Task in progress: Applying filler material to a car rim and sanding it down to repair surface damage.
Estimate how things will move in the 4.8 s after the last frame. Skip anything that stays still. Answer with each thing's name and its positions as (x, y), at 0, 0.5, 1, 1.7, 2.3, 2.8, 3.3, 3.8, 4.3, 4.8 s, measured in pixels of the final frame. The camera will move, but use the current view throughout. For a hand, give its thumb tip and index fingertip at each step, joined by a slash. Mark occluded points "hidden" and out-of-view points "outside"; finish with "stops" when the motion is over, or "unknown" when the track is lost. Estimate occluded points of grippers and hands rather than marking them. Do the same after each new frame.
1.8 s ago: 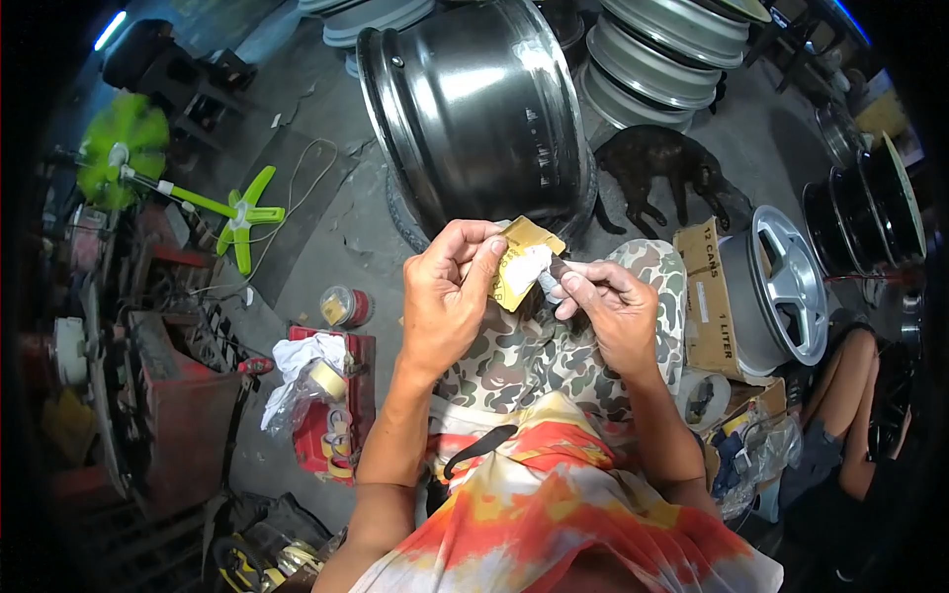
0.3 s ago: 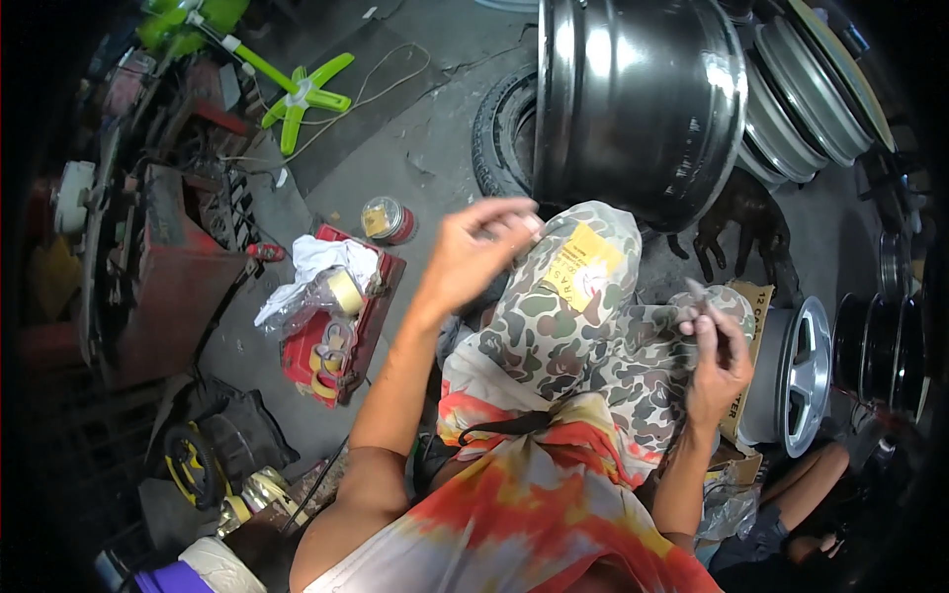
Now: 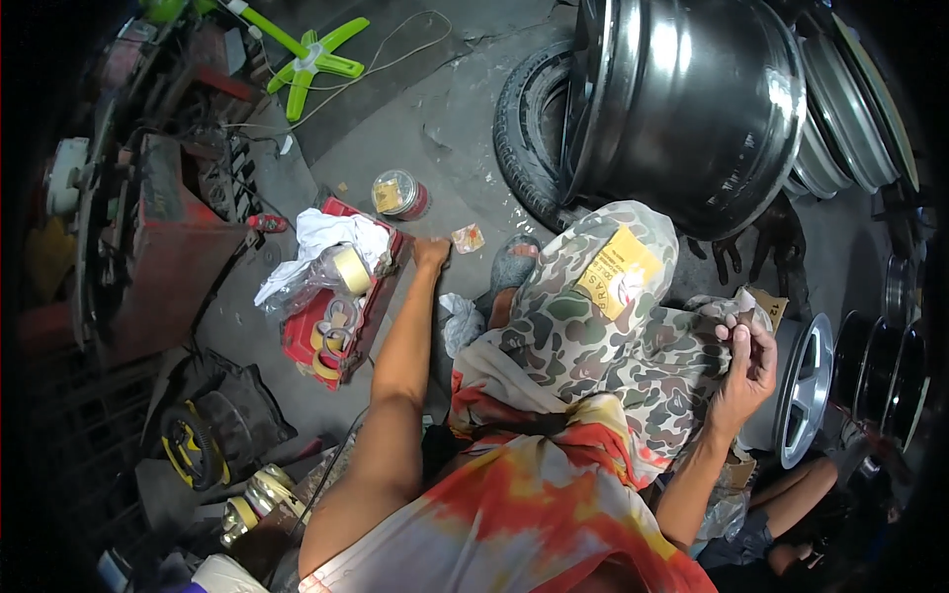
yellow sandpaper mixing card: (618, 273) (618, 273) (618, 273) (618, 273) (618, 273) (618, 273) (632, 261) (641, 260) (643, 258) (654, 267)
metal putty blade: (743, 302) (729, 298) (632, 256) (639, 259) (667, 275) (639, 302) (660, 299) (654, 306) (650, 304) (660, 309)
orange-stained hardener card: (467, 239) (457, 234) (583, 215) (631, 247) (499, 185) (490, 264) (490, 264) (490, 264) hidden hidden
left hand: (446, 238)/(443, 246) (442, 239)/(441, 240) (519, 192)/(514, 194) (546, 206)/(543, 207) (457, 182)/(458, 188) (455, 218)/(446, 219) (615, 243)/(618, 245) (623, 233)/(620, 231) (623, 234)/(623, 232) (634, 236)/(636, 231)
right hand: (742, 331)/(745, 320) (732, 321)/(734, 306) (660, 293)/(668, 274) (663, 292)/(672, 279) (692, 302)/(697, 290) (659, 334)/(665, 316) (674, 333)/(682, 315) (676, 336)/(679, 318) (670, 334)/(673, 313) (684, 328)/(688, 309)

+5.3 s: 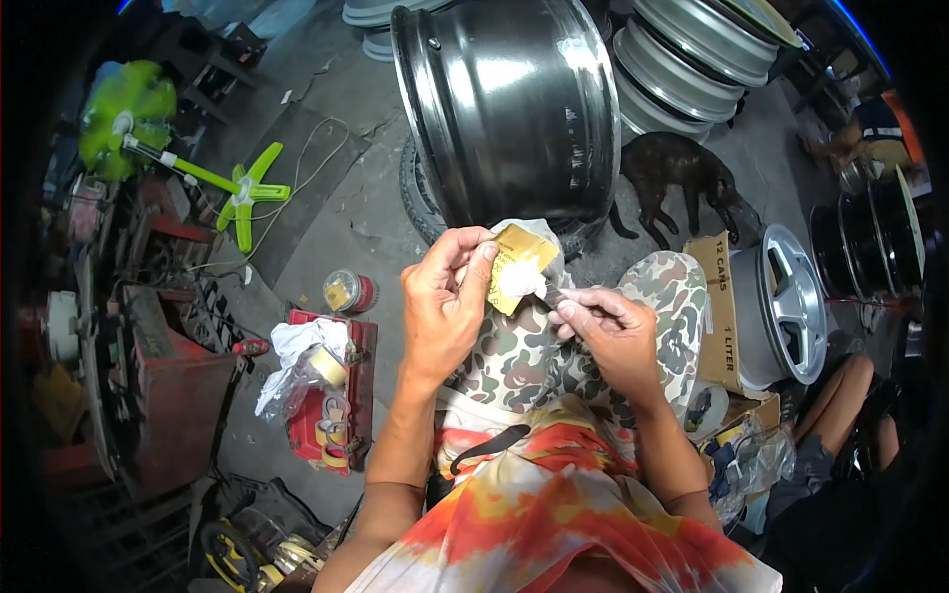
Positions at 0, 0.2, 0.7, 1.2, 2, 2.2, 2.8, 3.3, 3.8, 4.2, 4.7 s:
yellow sandpaper mixing card: (519, 267) (521, 265) (522, 266) (535, 267) (541, 264) (522, 254) (544, 254) (562, 262) (556, 248) (565, 242) (575, 252)
metal putty blade: (550, 298) (549, 292) (570, 275) (547, 305) (567, 288) (568, 287) (575, 270) (572, 280) (564, 269) (566, 272) (593, 261)
left hand: (490, 250)/(495, 244) (492, 248)/(495, 241) (491, 247)/(493, 243) (511, 247)/(512, 243) (511, 244)/(517, 236) (492, 234)/(502, 227) (511, 231)/(511, 223) (530, 234)/(531, 228) (525, 230)/(532, 223) (527, 219)/(528, 216) (535, 224)/(536, 220)
right hand: (569, 309)/(561, 297) (573, 307)/(567, 293) (582, 296)/(579, 279) (565, 313)/(554, 305) (584, 314)/(581, 296) (590, 305)/(583, 291) (602, 291)/(601, 272) (588, 294)/(578, 282) (588, 297)/(592, 275) (602, 299)/(605, 278) (611, 281)/(607, 263)

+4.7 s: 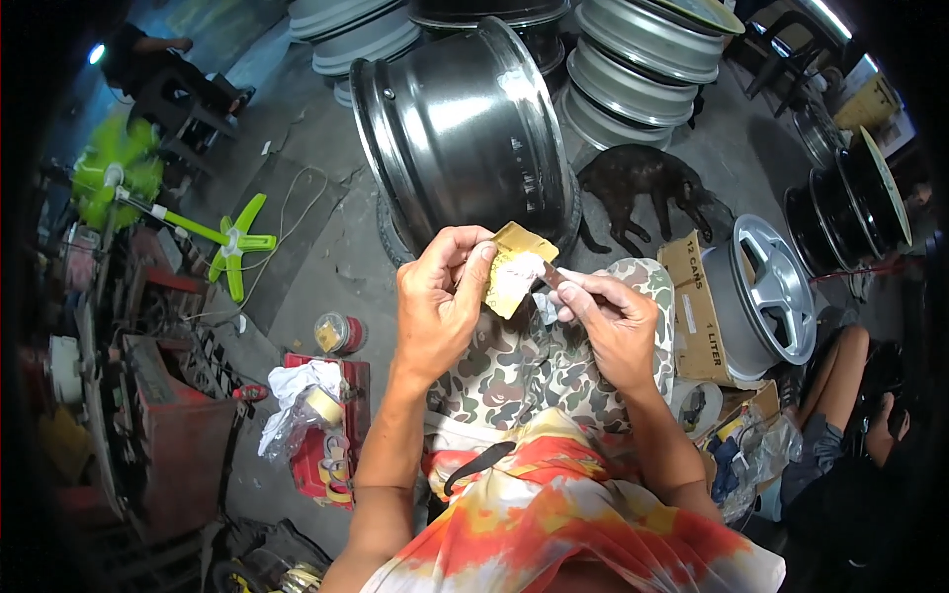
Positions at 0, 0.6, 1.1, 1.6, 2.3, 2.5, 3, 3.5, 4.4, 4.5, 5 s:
yellow sandpaper mixing card: (517, 268) (546, 265) (547, 268) (538, 286) (527, 248) (506, 220) (463, 146) (506, 210) (451, 303) stops
metal putty blade: (550, 276) (573, 287) (605, 310) (615, 237) (499, 178) (472, 163) (433, 97) (489, 132) (539, 209) (554, 217) (574, 246)
glossy black car rim: (464, 141) (464, 141) (464, 141) (464, 141) (470, 133) (461, 137) (454, 139) (435, 145) stops
left hand: (488, 249)/(490, 245) (521, 246)/(524, 239) (529, 254)/(536, 247) (512, 256)/(525, 249) (502, 229)/(506, 229) (478, 204)/(484, 201) (434, 131)/(442, 129) (477, 190)/(485, 181) (429, 292)/(430, 286) (395, 304)/(398, 302) (407, 367)/(405, 369)
right hand: (569, 292)/(564, 276) (600, 313)/(604, 289) (623, 333)/(624, 312) (625, 263)/(620, 257) (579, 176)/(586, 187) (558, 188)/(561, 214) (547, 198)/(556, 206) (522, 164)/(503, 165) (546, 228)/(548, 231) (561, 236)/(564, 239) (581, 265)/(586, 272)

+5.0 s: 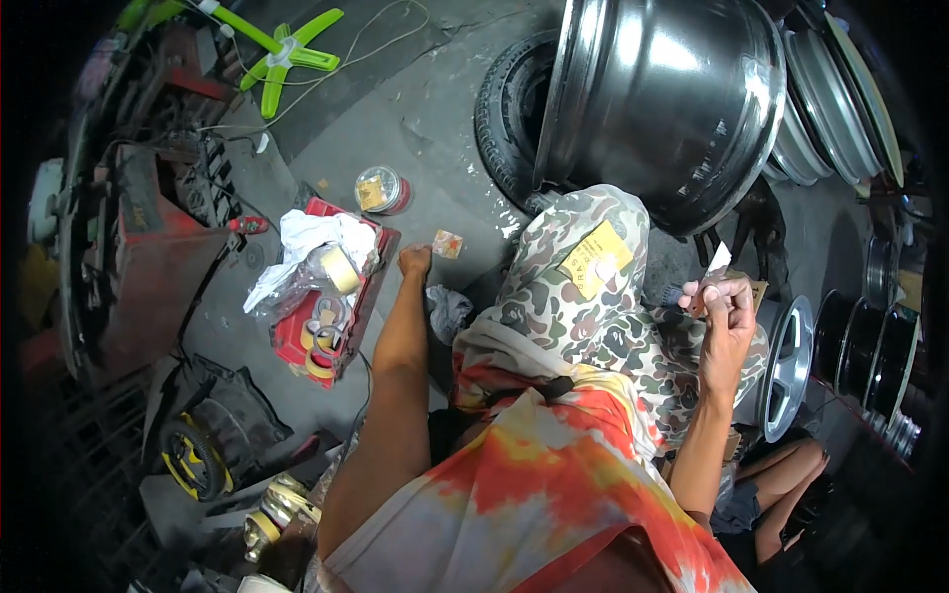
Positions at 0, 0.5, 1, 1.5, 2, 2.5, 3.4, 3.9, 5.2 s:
yellow sandpaper mixing card: (596, 259) (596, 259) (596, 259) (596, 259) (596, 259) (607, 266) (688, 255) (720, 275) (748, 295)
metal putty blade: (716, 267) (636, 277) (587, 214) (580, 227) (622, 284) (611, 286) (678, 256) (691, 251) (675, 257)
orange-stained hardener card: (446, 245) (466, 206) (552, 185) (547, 187) (453, 249) (453, 249) hidden hidden hidden
left hand: (430, 247)/(425, 247) (439, 209)/(438, 211) (495, 173)/(495, 172) (490, 169)/(490, 169) (435, 236)/(433, 235) (576, 240)/(563, 237) (621, 200)/(621, 192) (640, 201)/(644, 190) (666, 213)/(671, 202)
right hand: (714, 288)/(712, 297) (655, 289)/(659, 283) (617, 254)/(623, 234) (613, 255)/(609, 242) (649, 311)/(654, 295) (634, 310)/(638, 297) (689, 292)/(696, 277) (704, 275)/(700, 261) (689, 276)/(680, 261)

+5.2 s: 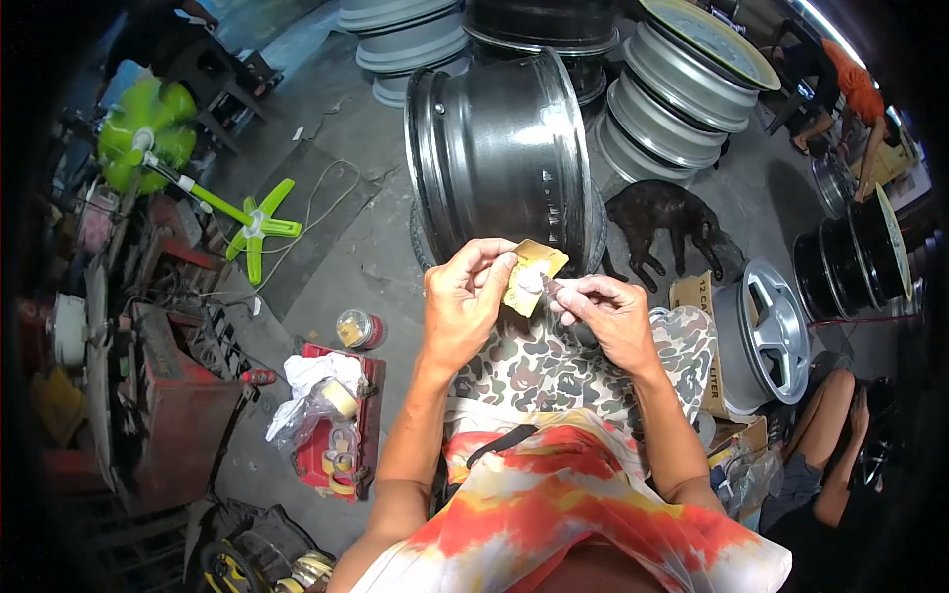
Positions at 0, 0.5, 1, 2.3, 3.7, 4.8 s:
yellow sandpaper mixing card: (531, 276) (519, 265) (544, 276) (581, 299) (460, 253) (451, 253)
metal putty blade: (550, 289) (539, 279) (558, 288) (559, 214) (463, 210) (460, 217)
left hand: (510, 261)/(513, 252) (498, 254)/(503, 245) (510, 257)/(517, 248) (560, 272)/(561, 264) (467, 250)/(475, 241) (464, 256)/(472, 248)
right hand: (567, 297)/(558, 290) (569, 302)/(565, 285) (580, 305)/(574, 293) (589, 242)/(579, 241) (593, 118)/(592, 107) (596, 159)/(579, 137)

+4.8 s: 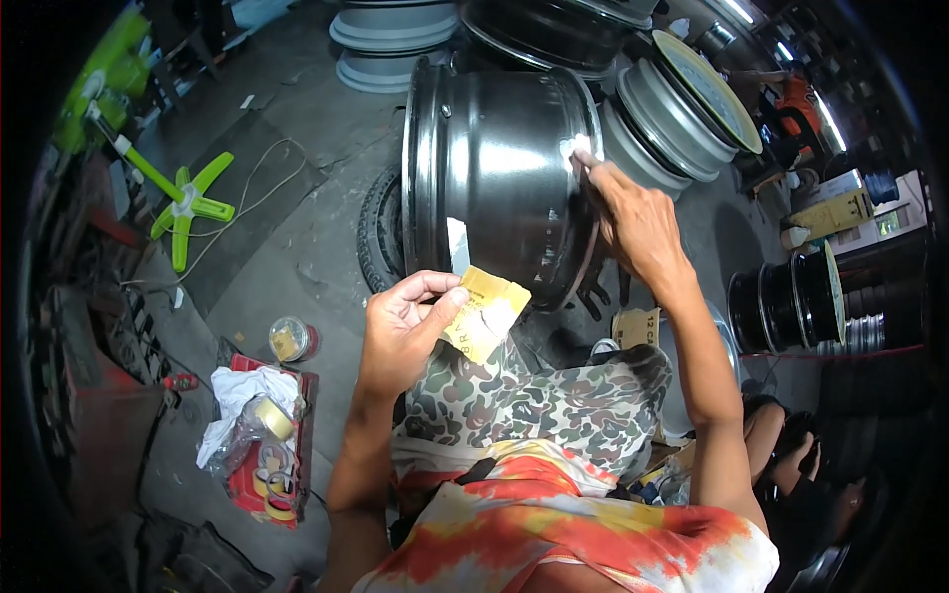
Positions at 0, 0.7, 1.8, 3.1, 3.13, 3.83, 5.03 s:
yellow sandpaper mixing card: (483, 313) (479, 312) (496, 251) (501, 260) (503, 260) (494, 268) (499, 260)
metal putty blade: (458, 248) (451, 246) (458, 190) (461, 193) stops
small filler spreader: (581, 150) (573, 171) (536, 258) (574, 145) (576, 144) stops
left hand: (459, 295)/(467, 285) (455, 293)/(463, 283) (472, 236)/(477, 223) (475, 243)/(480, 230) (475, 243)/(480, 231) (467, 250)/(472, 238) (474, 244)/(479, 233)
right hand: (604, 204)/(594, 179) (596, 208)/(588, 193) (598, 289)/(600, 293) (598, 191)/(590, 176) (598, 189)/(591, 174) (602, 184)/(598, 172) (600, 189)/(598, 177)

